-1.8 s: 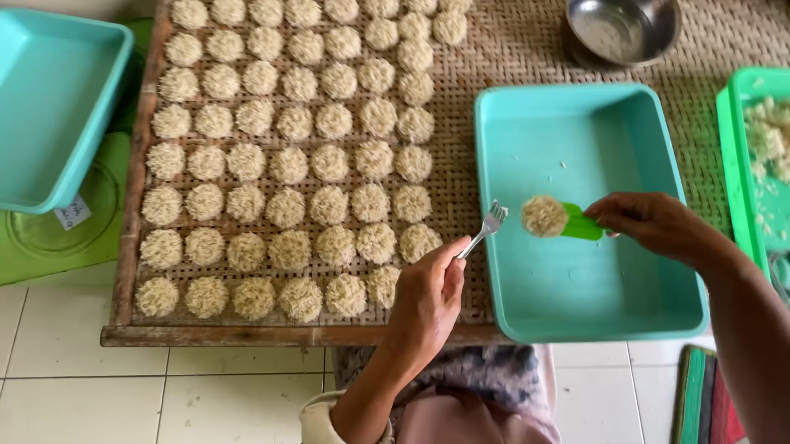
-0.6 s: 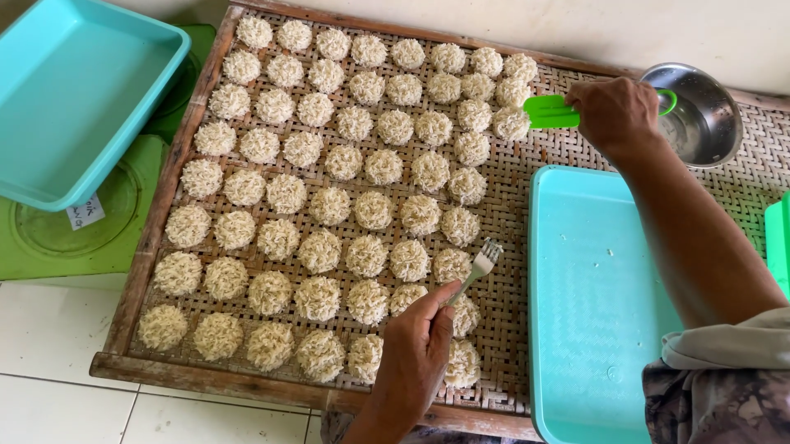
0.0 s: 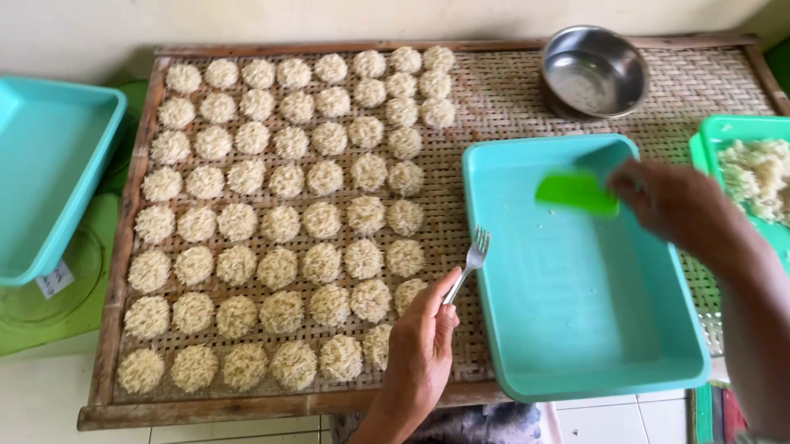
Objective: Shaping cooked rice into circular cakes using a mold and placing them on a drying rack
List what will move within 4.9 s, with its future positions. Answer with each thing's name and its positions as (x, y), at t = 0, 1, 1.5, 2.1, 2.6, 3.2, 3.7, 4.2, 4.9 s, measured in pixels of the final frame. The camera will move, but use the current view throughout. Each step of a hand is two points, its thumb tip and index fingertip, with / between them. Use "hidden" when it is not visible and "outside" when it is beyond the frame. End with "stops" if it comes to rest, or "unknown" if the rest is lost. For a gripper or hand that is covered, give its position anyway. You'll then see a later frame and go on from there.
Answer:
green plastic spatula: (607, 197) (587, 315) (587, 315) (587, 315) (587, 315) (606, 295) (590, 248) (580, 248) (643, 298)
small metal fork: (465, 274) (522, 256) (609, 273) (624, 313) (635, 303) (628, 256) (559, 216) (579, 208) (583, 287)
metal ring mold: hidden hidden outside outside (773, 317) (696, 387) (540, 362) (519, 353) (519, 353)
metal ring mold: hidden hidden outside outside (773, 313) (711, 397) (638, 368) (577, 345) (558, 339)
left hand: (453, 309)/(458, 275) (506, 289)/(520, 258) (583, 309)/(604, 281) (599, 340)/(607, 334) (594, 329)/(605, 327) (595, 273)/(596, 269) (588, 257)/(573, 249) (587, 256)/(580, 249) (586, 299)/(598, 295)
right hand: (620, 190)/(619, 187) (602, 63)/(597, 58) (773, 172)/(775, 161) outside outside (722, 375)/(717, 357) (554, 345)/(562, 341) (596, 328)/(601, 314) (691, 283)/(677, 284)

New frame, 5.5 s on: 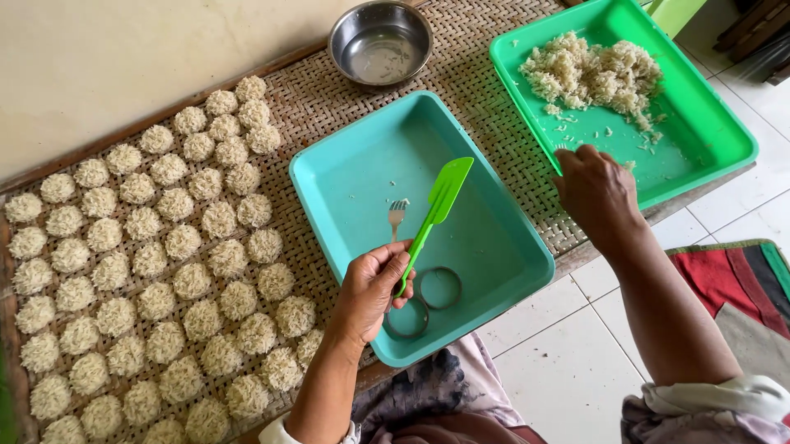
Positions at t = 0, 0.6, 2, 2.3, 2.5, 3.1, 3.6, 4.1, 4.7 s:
green plastic spatula: (430, 222) (412, 226) (373, 232) (377, 238) (377, 239) (363, 234) (361, 236) (359, 240) (350, 241)
small metal fork: (394, 239) (376, 238) (336, 251) (341, 255) (340, 257) (328, 256) (325, 262) (324, 265) (315, 267)
green tray of cooked rice: (622, 105) (622, 105) hidden hidden (576, 143) (548, 141) stops
clump of cooked rice: hidden hidden hidden hidden hidden (587, 90) (597, 98) (625, 97) (614, 110)
left hand: (406, 253)/(414, 245) (394, 263)/(402, 250) (356, 277)/(363, 264) (361, 281)/(368, 268) (360, 281)/(368, 269) (354, 279)/(358, 265) (352, 285)/(355, 268) (350, 287)/(354, 272) (341, 292)/(345, 275)
right hand: (560, 178)/(560, 157) (589, 209)/(594, 196) unknown

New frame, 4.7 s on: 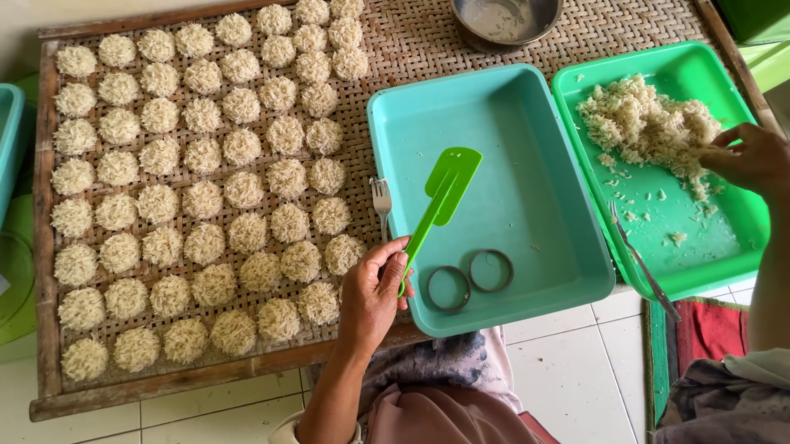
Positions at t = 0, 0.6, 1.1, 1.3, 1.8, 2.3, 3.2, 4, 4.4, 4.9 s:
green plastic spatula: (433, 212) (421, 228) (413, 236) (414, 238) (432, 230) (434, 216) (448, 222) (453, 227) (454, 229) (445, 228)
small metal fork: (384, 227) (373, 241) (367, 244) (369, 247) (381, 238) (380, 230) (393, 231) (398, 235) (400, 238) (389, 236)
clump of cooked rice: (709, 154) (486, 276) (454, 286) stops
clump of cooked rice: hidden hidden hidden hidden hidden hidden (667, 155) (654, 185) (661, 191) (667, 182)
left hand: (406, 260)/(411, 243) (397, 274)/(404, 257) (388, 276)/(397, 259) (389, 277)/(398, 260) (399, 270)/(408, 256) (405, 267)/(409, 249) (417, 269)/(420, 253) (420, 274)/(424, 257) (423, 275)/(427, 259) (412, 274)/(420, 258)
right hand: (704, 159)/(721, 150) (506, 291)/(479, 262) (469, 289)/(450, 273) (482, 276)/(455, 265) (482, 263)/(479, 261) (675, 125)/(672, 103) (656, 166)/(670, 144) (652, 168)/(656, 148) (644, 200)/(658, 168) (664, 197)/(662, 167)

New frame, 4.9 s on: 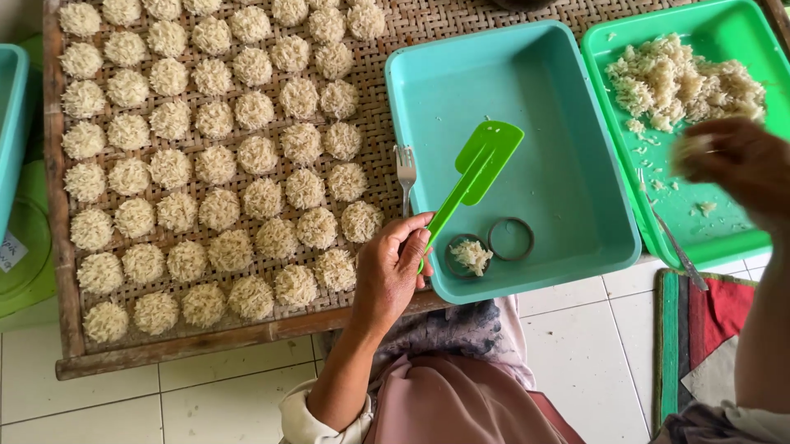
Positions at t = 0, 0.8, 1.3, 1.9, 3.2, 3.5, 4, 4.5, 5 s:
green plastic spatula: (464, 189) (465, 192) (467, 207) (472, 211) (719, 222) stops
small metal fork: (406, 197) (406, 199) (414, 205) (420, 207) (717, 149) (484, 204) (461, 243) (485, 246) (486, 246)
long metal fork: (669, 234) (669, 234) (669, 234) (669, 234) outside (643, 249) (606, 249) stops
clump of cooked rice: (691, 152) (510, 236) (521, 233) stops
left hand: (428, 235)/(436, 221) (428, 237)/(435, 223) (434, 241)/(442, 224) (440, 247)/(444, 226) (684, 161)/(717, 119) (467, 218)/(466, 206) (446, 260)/(450, 241) (470, 259)/(474, 240) (471, 258)/(475, 242)
right hand: (687, 168)/(687, 137) (536, 231)/(533, 228) (527, 231)/(525, 233) (607, 207)/(596, 206) outside (690, 284)/(721, 266) (636, 249)/(655, 250) (629, 247)/(642, 248) (628, 246)/(637, 248)

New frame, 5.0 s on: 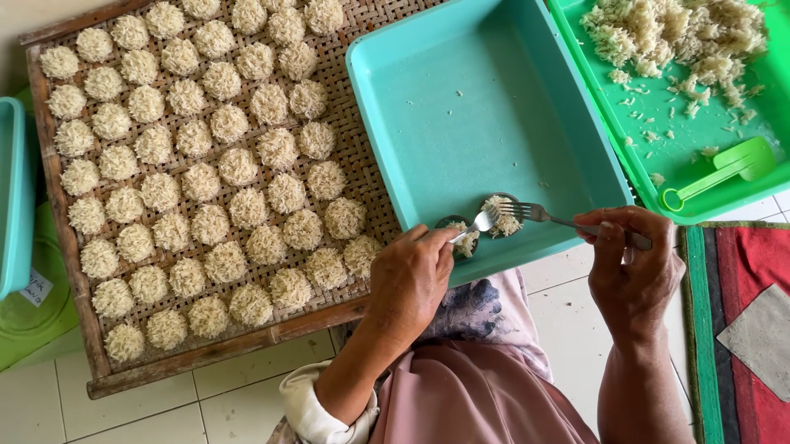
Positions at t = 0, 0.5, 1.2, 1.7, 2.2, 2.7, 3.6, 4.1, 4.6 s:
small metal fork: (463, 234) (465, 233) (471, 239) (458, 232) (467, 232) (468, 233) (462, 229) (449, 220) (457, 236)
long metal fork: (575, 224) (587, 231) (599, 226) (580, 226) (587, 221) (584, 219) (577, 228) (581, 228) (567, 232)
left hand: (449, 248)/(452, 231) (449, 245)/(453, 231) (455, 252)/(460, 237) (443, 248)/(445, 230) (452, 244)/(456, 228) (451, 245)/(454, 230) (448, 240)/(452, 224) (434, 240)/(435, 225) (443, 247)/(443, 235)
right hand: (610, 216)/(622, 218) (631, 221)/(644, 220) (633, 223)/(642, 219) (613, 224)/(622, 223) (600, 227)/(608, 223) (591, 226)/(600, 222) (607, 226)/(612, 223) (617, 227)/(622, 224) (607, 229)/(613, 226)

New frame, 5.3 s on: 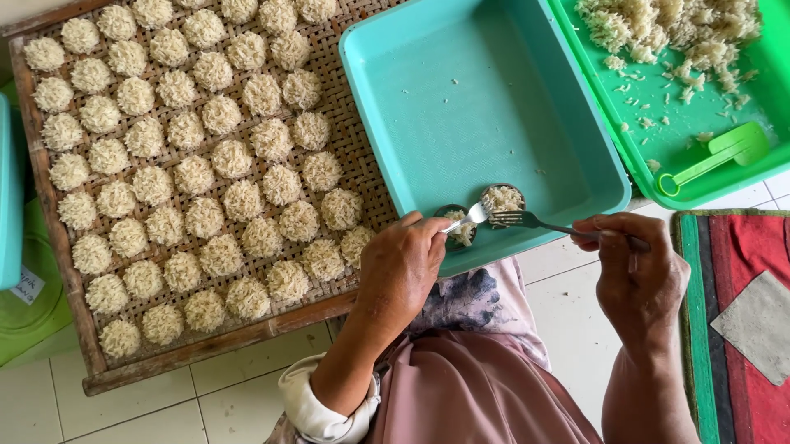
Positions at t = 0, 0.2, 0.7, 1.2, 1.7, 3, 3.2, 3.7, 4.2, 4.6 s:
small metal fork: (454, 226) (464, 234) (472, 239) (473, 238) (463, 235) (399, 257) (403, 256) (408, 258) stops
long metal fork: (568, 229) (570, 224) (584, 224) (583, 222) (580, 221) (512, 234) (509, 241) (498, 240) (535, 240) (536, 239)
left hand: (442, 238)/(445, 224) (447, 245)/(449, 233) (456, 249)/(458, 237) (456, 251)/(457, 237) (447, 246)/(448, 235) (382, 274)/(384, 260) (388, 271)/(389, 260) (393, 276)/(397, 263) (396, 276)/(399, 262) (399, 273)/(402, 261)
right hand: (609, 226)/(612, 222) (611, 222)/(617, 218) (628, 222)/(634, 219) (620, 224)/(626, 220) (619, 224)/(623, 221) (545, 235)/(547, 225) (542, 244)/(536, 234) (531, 242)/(531, 237) (573, 239)/(575, 233) (568, 241)/(572, 232)

